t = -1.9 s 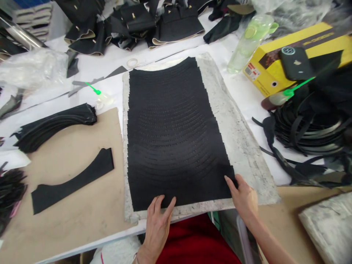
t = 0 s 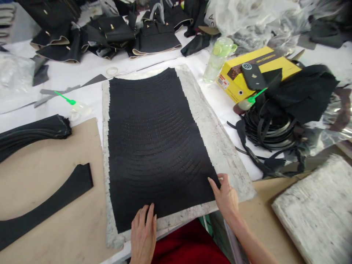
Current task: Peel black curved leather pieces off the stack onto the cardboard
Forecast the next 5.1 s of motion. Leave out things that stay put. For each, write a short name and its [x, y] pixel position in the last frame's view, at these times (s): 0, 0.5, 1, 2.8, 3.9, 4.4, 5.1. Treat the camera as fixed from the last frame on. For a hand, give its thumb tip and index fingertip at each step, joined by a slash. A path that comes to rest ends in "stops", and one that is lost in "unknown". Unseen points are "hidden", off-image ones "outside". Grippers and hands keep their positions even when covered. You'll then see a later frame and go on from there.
black curved leather piece: [172, 202] [170, 202] [164, 207] hidden hidden hidden hidden
black curved leather piece: [48, 208] [48, 208] [31, 217] hidden [99, 262] [142, 244] [167, 217]
left hand: [152, 216]/[152, 204] [148, 219]/[150, 205] [68, 201]/[64, 198] unknown
right hand: [211, 178]/[216, 177] [195, 192]/[199, 180] [169, 208]/[169, 197] [59, 203]/[61, 191] [113, 249]/[125, 230] [188, 214]/[189, 202] [214, 190]/[223, 196]

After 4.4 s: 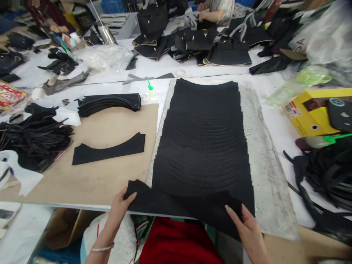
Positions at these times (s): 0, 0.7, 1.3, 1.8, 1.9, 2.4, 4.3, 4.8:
black curved leather piece: [184, 207] [208, 201] [212, 200] [213, 200] [212, 200] [209, 200] [180, 184] hidden
black curved leather piece: [110, 153] [110, 153] [110, 153] [110, 153] [110, 153] [110, 153] [105, 152] [96, 150]
left hand: [136, 193]/[136, 189] [162, 188]/[159, 186] [163, 188]/[160, 186] [161, 187]/[160, 185] [161, 186]/[159, 185] [161, 185]/[154, 185] [126, 145]/[129, 145] [109, 137]/[108, 141]
right hand: [227, 208]/[226, 201] [254, 206]/[262, 217] [254, 206]/[262, 219] [249, 208]/[255, 214] [249, 208]/[254, 214] [254, 206]/[258, 216] [150, 169]/[149, 166] [134, 151]/[133, 143]

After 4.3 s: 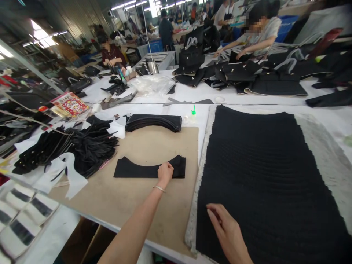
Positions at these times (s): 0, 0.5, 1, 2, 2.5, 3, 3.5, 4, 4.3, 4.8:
black curved leather piece: [147, 172] [138, 167] [153, 189] [200, 258] outside outside outside outside stops
left hand: [170, 168]/[172, 169] [155, 158]/[155, 161] unknown
right hand: [211, 211]/[206, 205] [180, 177]/[177, 168] [174, 177]/[175, 168] unknown

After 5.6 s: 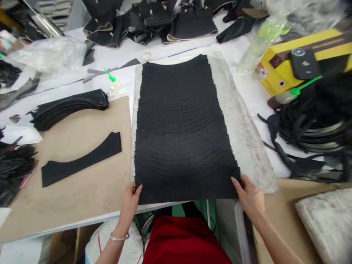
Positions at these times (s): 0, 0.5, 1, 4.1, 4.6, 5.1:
black curved leather piece: [83, 163] [83, 163] [83, 163] [88, 158] outside outside
left hand: [141, 185]/[135, 192] [147, 186]/[140, 178] [161, 190]/[158, 181] [61, 177]/[64, 174] outside outside
right hand: [233, 179]/[239, 186] [235, 178]/[237, 182] [237, 178]/[243, 175] unknown

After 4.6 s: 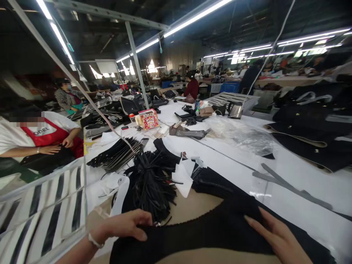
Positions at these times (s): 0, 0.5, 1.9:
black curved leather piece: [198, 235] [161, 177] [181, 174]
left hand: [143, 243]/[149, 233] [153, 171]/[155, 170] [187, 160]/[190, 157]
right hand: [250, 220]/[243, 205] [187, 171]/[185, 169] [184, 179]/[179, 177]

